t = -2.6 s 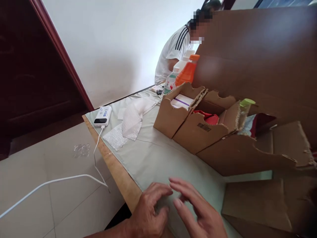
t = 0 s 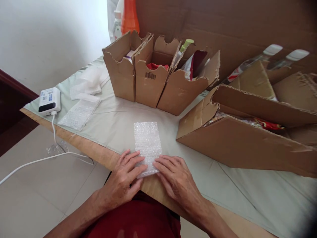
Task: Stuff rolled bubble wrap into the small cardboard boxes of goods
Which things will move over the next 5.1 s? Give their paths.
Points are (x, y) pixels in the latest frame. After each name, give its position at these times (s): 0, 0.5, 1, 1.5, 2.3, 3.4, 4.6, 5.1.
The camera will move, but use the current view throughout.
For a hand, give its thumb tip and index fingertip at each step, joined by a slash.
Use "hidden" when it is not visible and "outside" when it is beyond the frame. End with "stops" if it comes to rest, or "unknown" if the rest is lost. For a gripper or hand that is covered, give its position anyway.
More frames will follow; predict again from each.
small bubble wrap sheet: (148, 148) (147, 147) (147, 145) (149, 144) (158, 160) (273, 158) hidden hidden
cardboard box with rice cracker bag: (250, 136) (250, 136) (250, 136) (250, 136) (250, 136) (256, 142) (264, 109) (208, 62)
left hand: (137, 175)/(148, 168) (136, 156)/(140, 149) (139, 159)/(143, 150) (140, 145)/(142, 137) (150, 160)/(140, 139) (253, 152)/(286, 156) (244, 118)/(220, 96) unknown
right hand: (161, 170)/(151, 167) (160, 165)/(155, 157) (159, 161)/(151, 154) (158, 155)/(154, 147) (166, 170)/(162, 153) (278, 149)/(280, 159) outside unknown

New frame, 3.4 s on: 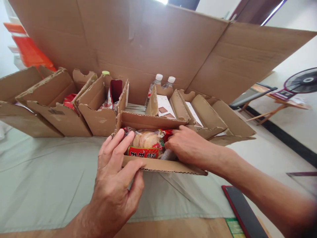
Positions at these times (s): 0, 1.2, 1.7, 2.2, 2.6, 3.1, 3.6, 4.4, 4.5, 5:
small bubble wrap sheet: (168, 155) hidden hidden (180, 172) (147, 190) (160, 188) (154, 173) hidden hidden hidden
cardboard box with rice cracker bag: (156, 147) (138, 128) (34, 111) (154, 155) (127, 176) (149, 170) (153, 151) (138, 118) (137, 115) (137, 111)
left hand: (137, 166)/(149, 164) (60, 167)/(64, 139) unknown
right hand: (173, 145)/(174, 153) (190, 173)/(183, 154) (121, 165)/(121, 138) (181, 201)/(184, 171) (179, 201)/(171, 186) (168, 189)/(166, 187) (158, 183)/(161, 188) (150, 160)/(146, 153) (149, 163)/(145, 154) (148, 163)/(143, 157)

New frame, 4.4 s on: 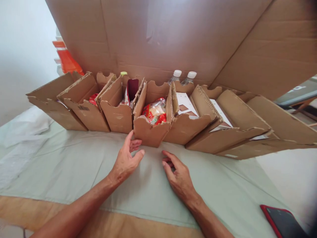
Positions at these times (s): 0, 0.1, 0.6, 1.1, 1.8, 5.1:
cardboard box with rice cracker bag: (154, 116) (153, 113) (156, 95) stops
cardboard box with maroon and white pouch: (121, 106) (121, 106) (121, 106) (121, 106) (107, 120) (178, 137)
long bubble wrap strip: (17, 159) (17, 159) (17, 159) (17, 159) (17, 159) (27, 154)
left hand: (143, 149)/(133, 131) (146, 152)/(133, 131) (152, 160)/(147, 136) (120, 227)/(134, 201) (90, 215)/(92, 196) (110, 215)/(113, 213)
right hand: (165, 161)/(161, 152) (164, 163)/(160, 154) (162, 163)/(158, 157) (151, 154)/(148, 145) (109, 132)/(107, 135) (52, 155)/(56, 144)

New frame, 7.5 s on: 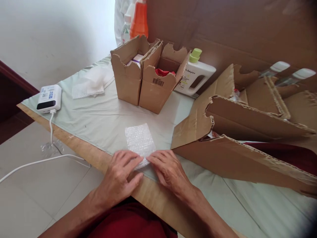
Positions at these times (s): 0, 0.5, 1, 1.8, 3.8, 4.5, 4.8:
cardboard box with maroon and white pouch: (243, 147) (243, 147) (243, 147) (243, 147) (243, 147) (206, 167) (282, 152)
long bubble wrap strip: (140, 144) (141, 147) (142, 151) (151, 187) (238, 160) (205, 178) (202, 169)
left hand: (138, 167)/(143, 159) (135, 156)/(137, 148) (133, 150)/(136, 142) (146, 185)/(144, 161) (171, 164)/(173, 140) (164, 168)/(156, 151) (202, 159)/(182, 123)
right hand: (154, 162)/(146, 161) (153, 163)/(146, 157) (151, 161)/(146, 153) (161, 198)/(156, 189) unknown

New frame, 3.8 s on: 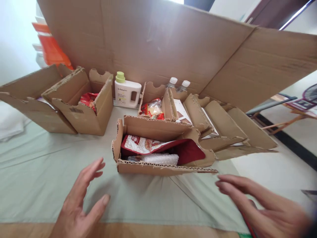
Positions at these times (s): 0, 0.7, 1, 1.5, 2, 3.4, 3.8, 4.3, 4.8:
cardboard box with maroon and white pouch: (161, 149) (119, 186) (145, 158) (97, 176) (80, 172) (118, 115) (113, 105) stops
long bubble wrap strip: (158, 159) (126, 196) (121, 188) (113, 175) (108, 164) (131, 106) (131, 102) stops
cardboard box with red packets: (87, 102) (87, 102) (87, 102) (87, 102) (87, 102) (87, 102) (87, 102) (82, 103) (61, 152)
left hand: (104, 191)/(100, 164) (78, 211)/(82, 186) (83, 195)/(82, 153) (61, 228)/(48, 188) outside/(60, 211) (129, 161)/(124, 136) (121, 160)/(123, 140) (68, 186)/(75, 176) (29, 188)/(5, 173)

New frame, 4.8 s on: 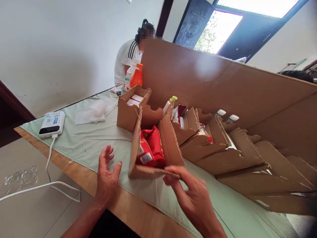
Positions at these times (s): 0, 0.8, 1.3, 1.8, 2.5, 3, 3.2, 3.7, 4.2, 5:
cardboard box with red packets: (154, 144) (200, 175) (208, 165) (199, 161) stops
wide bubble wrap sheet: (97, 110) (97, 110) (97, 110) (97, 110) (95, 109) (135, 172) (158, 191) (169, 199) (158, 212) (166, 222)
left hand: (120, 160)/(110, 145) (153, 178)/(148, 156) (156, 166)/(159, 152) (133, 194)/(143, 178) (134, 188)/(139, 179) (118, 177)/(129, 167) (143, 188)/(141, 176) (155, 188)/(156, 182) (149, 177)/(143, 164) (148, 181)/(149, 165)
right hand: (171, 172)/(166, 170) (202, 203)/(202, 196) (198, 196)/(199, 195) (147, 183)/(141, 178) (98, 118)/(99, 107) (150, 200)/(154, 178) (169, 236)/(174, 211) (196, 222)/(207, 202) outside (204, 221)/(201, 209)

